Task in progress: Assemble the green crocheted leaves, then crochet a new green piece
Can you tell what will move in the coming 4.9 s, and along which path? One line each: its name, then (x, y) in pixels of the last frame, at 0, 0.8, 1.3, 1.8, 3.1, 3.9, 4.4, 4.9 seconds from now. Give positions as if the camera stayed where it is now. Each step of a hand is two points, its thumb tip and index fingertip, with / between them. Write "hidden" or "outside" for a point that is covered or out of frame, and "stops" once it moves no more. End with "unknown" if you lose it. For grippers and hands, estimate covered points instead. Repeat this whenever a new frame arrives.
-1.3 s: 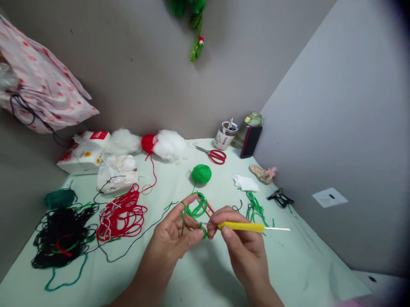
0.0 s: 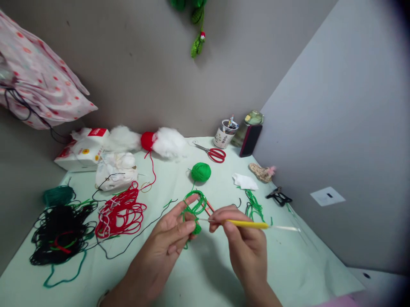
yellow-handled crochet hook: (247, 224) (245, 212) (251, 251) hidden (242, 228) (242, 224) (243, 221) (244, 218)
small green crochet piece: (196, 227) (201, 228) (197, 224) (202, 237) (199, 228) (201, 230) stops
left hand: (199, 219)/(197, 197) (201, 223)/(197, 198) (197, 223)/(193, 199) (203, 226)/(201, 201) (205, 227)/(203, 201) (207, 229)/(206, 207) (204, 226)/(204, 204) (206, 230)/(200, 199)
right hand: (225, 221)/(215, 222) (229, 213)/(220, 221) (215, 237)/(204, 238) unknown

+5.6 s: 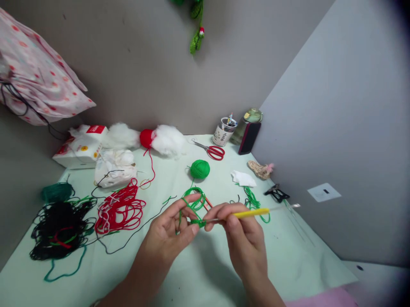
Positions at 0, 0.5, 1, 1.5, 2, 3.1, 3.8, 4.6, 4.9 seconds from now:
yellow-handled crochet hook: (249, 213) (238, 215) (249, 219) (255, 223) (246, 239) (236, 267) (247, 213) (244, 230) (239, 257)
left hand: (200, 219)/(197, 197) (201, 222)/(194, 191) (198, 223)/(195, 195) (200, 218)/(199, 197) (202, 216)/(204, 200) (205, 221)/(201, 198) (199, 213)/(200, 197) (198, 220)/(195, 200) (202, 216)/(200, 199)
right hand: (229, 215)/(217, 220) (220, 216)/(211, 219) (227, 220)/(217, 226) (226, 222)/(215, 222) (217, 226)/(208, 220) (212, 231)/(200, 225) (222, 214)/(213, 215) (217, 225)/(205, 224) (214, 230)/(202, 225)

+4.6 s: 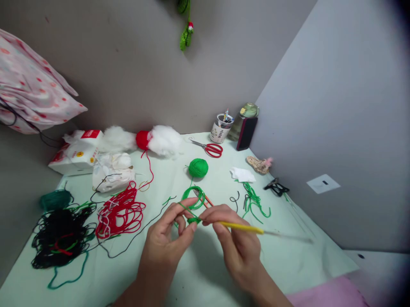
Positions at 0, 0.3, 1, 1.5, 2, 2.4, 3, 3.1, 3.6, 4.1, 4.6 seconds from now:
yellow-handled crochet hook: (242, 227) (238, 254) (248, 214) (237, 202) (213, 270) (236, 218) (233, 215) (236, 210) (239, 230) (238, 219) (242, 213)
right hand: (215, 223)/(203, 223) (213, 228)/(200, 224) (220, 215)/(211, 215) (222, 204)/(213, 211) (202, 236)/(189, 228) (218, 214)/(207, 217) (216, 213)/(206, 214) (215, 212)/(205, 213) (214, 224)/(201, 222) (218, 216)/(207, 219) (220, 214)/(210, 215)

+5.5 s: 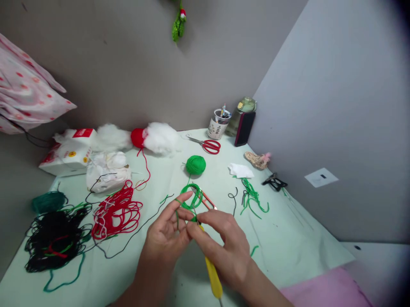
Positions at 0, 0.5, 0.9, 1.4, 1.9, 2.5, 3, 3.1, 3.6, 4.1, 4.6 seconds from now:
yellow-handled crochet hook: (213, 273) (236, 218) (241, 209) (236, 200) (243, 237) (248, 210) (234, 200) (236, 201) (230, 257) (220, 257) (236, 204)
left hand: (195, 217)/(189, 195) (197, 216)/(193, 193) (194, 213)/(195, 194) (196, 216)/(196, 197) (193, 211)/(195, 195) (194, 212)/(197, 198) (196, 217)/(195, 198) (195, 217)/(193, 198) (198, 216)/(196, 196) (197, 215)/(194, 195) (198, 217)/(197, 198)
right hand: (204, 233)/(188, 230) (207, 218)/(197, 218) (219, 210)/(208, 213) (220, 203)/(209, 210) (210, 223)/(199, 219) (218, 213)/(207, 212) (218, 204)/(208, 210) (218, 206)/(208, 212) (209, 227)/(195, 223) (202, 226)/(191, 219) (215, 207)/(204, 210)

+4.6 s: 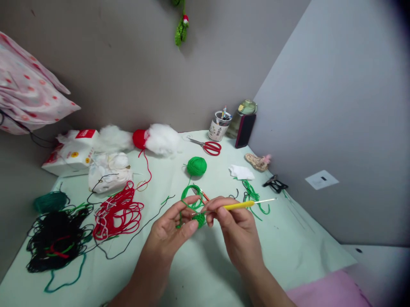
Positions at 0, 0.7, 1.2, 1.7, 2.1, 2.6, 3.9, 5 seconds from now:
yellow-handled crochet hook: (238, 206) (215, 272) (236, 221) (232, 215) (239, 202) (222, 274) (235, 201) (234, 210)
left hand: (200, 218)/(199, 199) (201, 222)/(194, 198) (200, 218)/(196, 196) (202, 221)/(203, 201) (199, 219)/(197, 199) (199, 220)/(193, 194) (199, 217)/(197, 198) (200, 223)/(192, 189)
right hand: (217, 208)/(206, 211) (204, 234)/(188, 228) (209, 221)/(198, 218) (215, 213)/(205, 215) (221, 207)/(211, 213) (205, 233)/(193, 229) (221, 205)/(210, 211) (215, 214)/(205, 216)

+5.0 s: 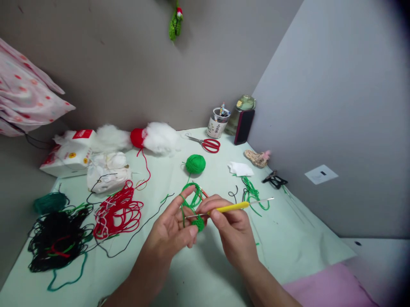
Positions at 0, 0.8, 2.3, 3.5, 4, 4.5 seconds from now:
yellow-handled crochet hook: (232, 207) (244, 242) (238, 198) (226, 249) (234, 200) (243, 213)
left hand: (198, 220)/(191, 187) (193, 215)/(185, 192) (197, 216)/(196, 197) (195, 212)/(197, 198) (199, 217)/(199, 199) (196, 217)/(193, 198)
right hand: (213, 211)/(203, 214) (213, 229)/(201, 225) (221, 201)/(210, 208) (207, 224)/(193, 219) (217, 203)/(208, 209) (218, 214)/(206, 219)

